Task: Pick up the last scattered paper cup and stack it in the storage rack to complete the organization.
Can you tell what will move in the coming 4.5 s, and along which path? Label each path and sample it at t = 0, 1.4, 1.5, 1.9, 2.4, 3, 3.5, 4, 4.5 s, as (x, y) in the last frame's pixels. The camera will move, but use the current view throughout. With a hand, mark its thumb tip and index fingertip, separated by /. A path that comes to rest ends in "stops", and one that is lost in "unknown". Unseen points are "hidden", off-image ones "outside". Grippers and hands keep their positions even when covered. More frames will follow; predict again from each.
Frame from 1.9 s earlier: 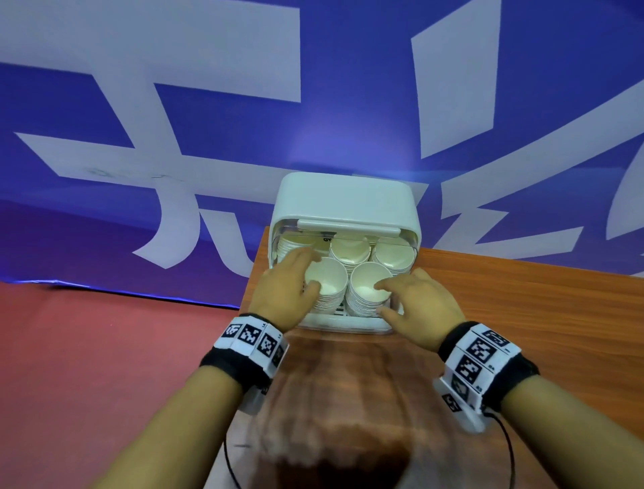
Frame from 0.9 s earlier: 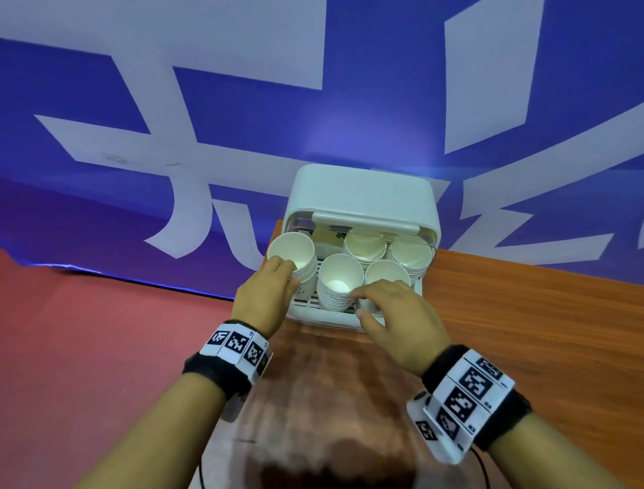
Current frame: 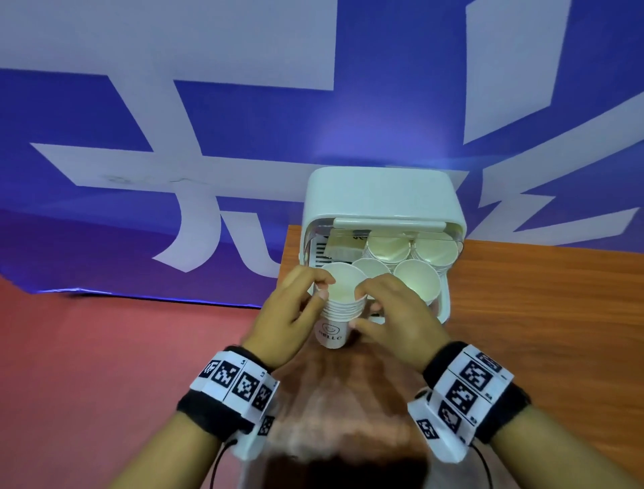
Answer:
stack of white paper cups: (338, 302) (455, 323) (458, 324) (452, 328) (438, 331) (327, 269) (329, 268) (327, 272) (327, 276)
single white paper cup: hidden hidden hidden (325, 260) (327, 279) hidden hidden hidden hidden
stack of white paper cups: (370, 270) (370, 270) (370, 270) (370, 270) (370, 270) hidden hidden (358, 282) (364, 287)
left hand: (326, 292)/(336, 283) (350, 275)/(349, 259) (350, 275)/(349, 263) (338, 276)/(344, 266) (322, 301)/(343, 279) (304, 298)/(291, 248) (322, 307)/(314, 253) (330, 299)/(319, 254) (333, 295)/(320, 290)
right hand: (351, 322)/(352, 297) (446, 352)/(463, 311) (449, 353)/(466, 312) (440, 357)/(462, 311) (426, 358)/(449, 316) (318, 296)/(344, 278) (324, 289)/(348, 276) (348, 282)/(348, 250) (353, 269)/(370, 273)

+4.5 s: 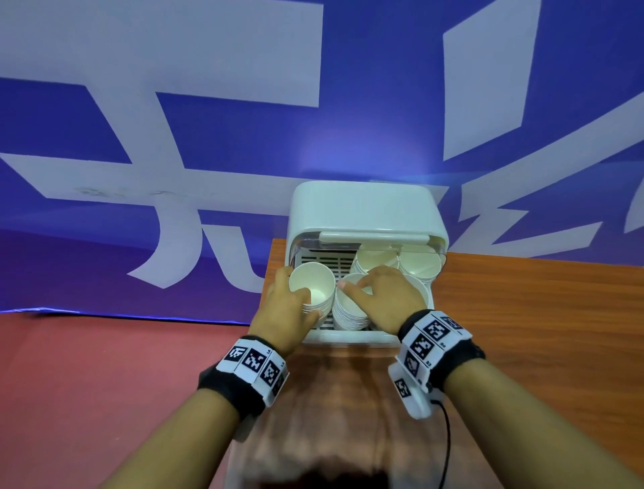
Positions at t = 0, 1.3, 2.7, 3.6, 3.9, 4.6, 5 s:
stack of white paper cups: (351, 301) (352, 299) (361, 290) (362, 289) stops
stack of white paper cups: (375, 259) (337, 256) (329, 247) stops
stack of white paper cups: (420, 264) (421, 263) (418, 258) (405, 255) (405, 253) stops
left hand: (320, 310)/(306, 305) (335, 292)/(342, 253) (351, 297)/(342, 269) (347, 313)/(351, 280) (352, 329)/(356, 311) (366, 282)/(349, 268) (365, 273)/(339, 265)
right hand: (340, 283)/(356, 287) (351, 265)/(368, 277) (407, 280)/(403, 266) (398, 284)/(402, 253) (393, 328)/(404, 279) (403, 302)/(416, 273) (374, 278)/(387, 269)

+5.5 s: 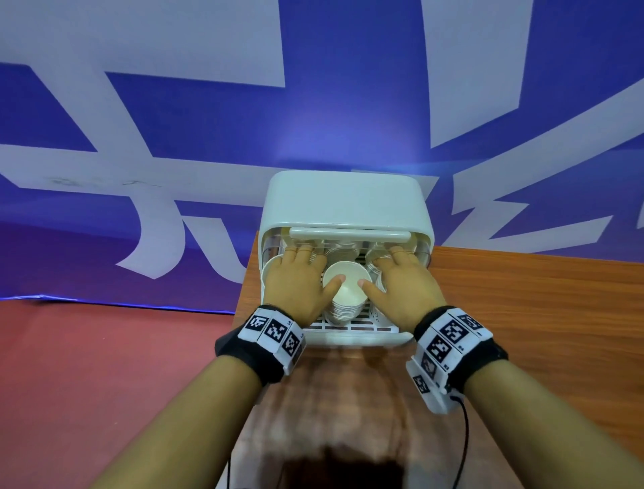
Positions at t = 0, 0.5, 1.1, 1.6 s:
stack of white paper cups: (276, 275) (289, 277) (297, 282) (296, 281)
left hand: (340, 273)/(322, 258) (297, 307)/(311, 270) (306, 302)/(310, 285) (292, 299)/(303, 289)
right hand: (360, 278)/(372, 257) (393, 312)/(387, 293) (391, 306)/(381, 291) (393, 308)/(380, 284)

